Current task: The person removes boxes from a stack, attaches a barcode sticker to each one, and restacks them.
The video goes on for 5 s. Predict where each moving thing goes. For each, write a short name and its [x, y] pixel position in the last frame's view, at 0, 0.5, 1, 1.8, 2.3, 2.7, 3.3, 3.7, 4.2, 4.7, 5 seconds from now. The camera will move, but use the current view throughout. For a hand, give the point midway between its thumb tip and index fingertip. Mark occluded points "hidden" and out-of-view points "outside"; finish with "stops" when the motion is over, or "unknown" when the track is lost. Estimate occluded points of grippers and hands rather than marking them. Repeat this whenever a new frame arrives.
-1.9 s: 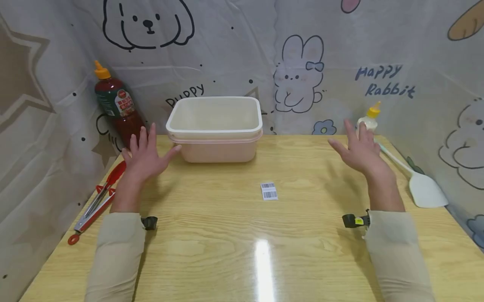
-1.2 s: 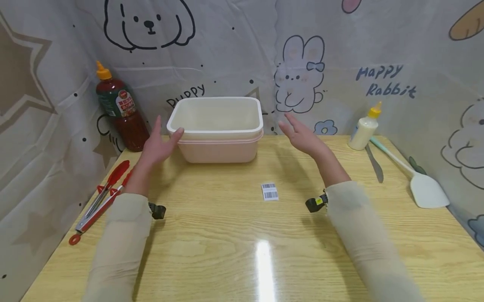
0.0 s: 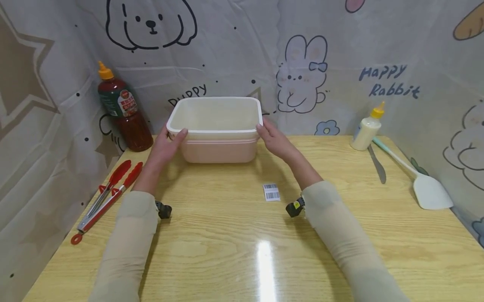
white plastic box: [216, 119] [213, 118] [211, 110] [217, 92] [246, 86] [278, 84] [313, 88] [326, 99] [325, 115] [317, 123] [316, 127]
right hand: [257, 120] [256, 118] [254, 106] [263, 81] [294, 73] [328, 68] [367, 71] [377, 84] [371, 104] [360, 115] [358, 120]

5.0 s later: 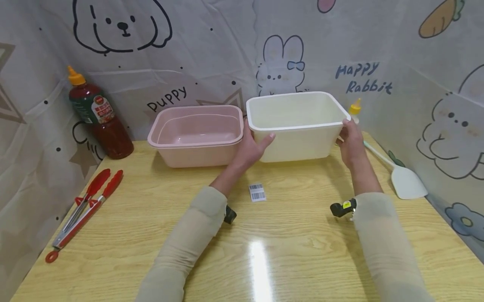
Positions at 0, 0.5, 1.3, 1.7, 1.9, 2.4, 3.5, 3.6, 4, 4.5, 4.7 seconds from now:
barcode sticker: [256, 187] [256, 187] [256, 187] [256, 187] [256, 187] [256, 187] [256, 187] [256, 187] [254, 187] [254, 177] [250, 166]
white sticker backing paper: [257, 192] [257, 192] [257, 192] [257, 192] [257, 192] [257, 192] [257, 192] [257, 192] [255, 193] [254, 179] [250, 168]
left hand: [262, 125] [262, 129] [258, 128] [259, 132] [260, 135] [258, 154] [246, 177] [245, 178] [243, 181] [241, 177] [239, 168]
right hand: [336, 117] [332, 121] [338, 117] [343, 115] [342, 115] [305, 127] [258, 183] [257, 186] [255, 191] [252, 179] [249, 167]

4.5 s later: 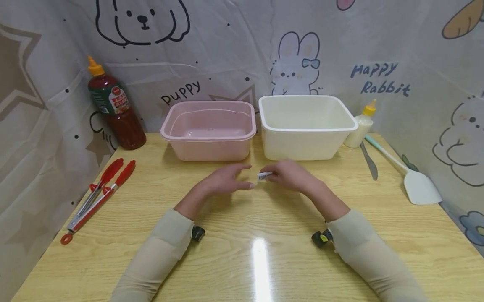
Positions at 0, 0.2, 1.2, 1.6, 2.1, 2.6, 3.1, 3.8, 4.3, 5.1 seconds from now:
barcode sticker: [265, 174] [261, 163] [251, 160] [251, 161] [251, 162] [253, 163] [253, 163] [255, 158] [255, 155] [250, 157]
white sticker backing paper: [264, 176] [261, 165] [250, 167] [249, 168] [249, 171] [252, 172] [253, 173] [253, 174] [255, 190] [253, 200]
left hand: [252, 173] [250, 164] [247, 162] [246, 163] [247, 165] [249, 168] [248, 169] [248, 174] [251, 185] [245, 158]
right hand: [263, 176] [260, 164] [253, 160] [253, 160] [254, 160] [257, 159] [257, 158] [259, 155] [260, 154] [255, 156]

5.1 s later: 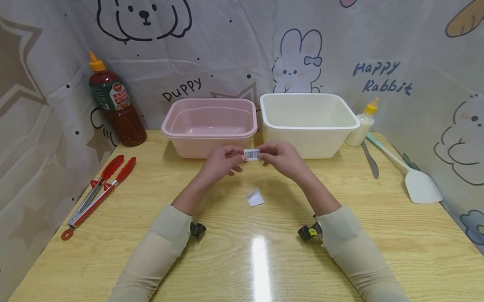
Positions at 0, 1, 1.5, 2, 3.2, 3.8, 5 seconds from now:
barcode sticker: [252, 155] [219, 152] [211, 151] [211, 149] [211, 147] stops
left hand: [246, 156] [214, 152] [206, 150] stops
right hand: [257, 154] [226, 156] [218, 159] [218, 155] [217, 153] [220, 154] [215, 149]

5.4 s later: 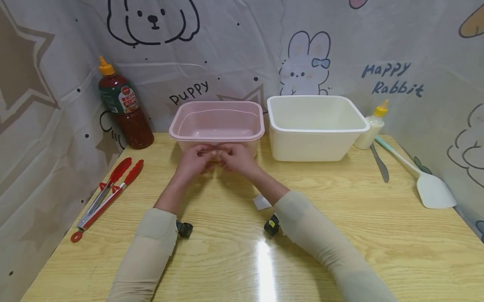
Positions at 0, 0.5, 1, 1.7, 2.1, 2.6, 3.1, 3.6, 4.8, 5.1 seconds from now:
white sticker backing paper: [262, 203] [262, 203] [262, 203] [262, 203] [262, 203] [262, 203] [262, 203] [262, 203] [265, 186] [274, 170]
left hand: [215, 151] [217, 152] [214, 153] [212, 151] [215, 149] [210, 149] [218, 151] [229, 151] [245, 160] [255, 163]
right hand: [218, 151] [223, 154] [225, 153] [226, 155] [222, 154] [229, 154] [241, 161] [263, 172] [267, 184] [274, 167]

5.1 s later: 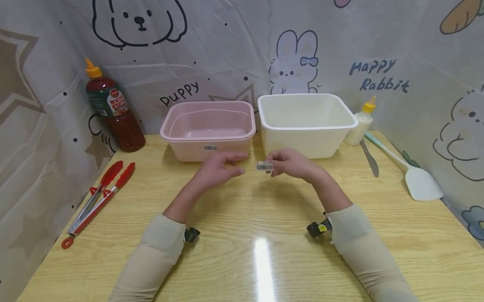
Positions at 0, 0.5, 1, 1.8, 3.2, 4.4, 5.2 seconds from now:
barcode sticker: [265, 166] [265, 160] [263, 149] [265, 148] [263, 152] [272, 144] [276, 141]
white sticker backing paper: [265, 169] [267, 162] [264, 153] [266, 154] [264, 158] [266, 173] [259, 189]
left hand: [246, 162] [259, 161] [257, 153] [261, 156] [260, 155] [262, 170] [263, 161]
right hand: [266, 166] [267, 160] [269, 141] [267, 147] [264, 153] [274, 142] [276, 141]

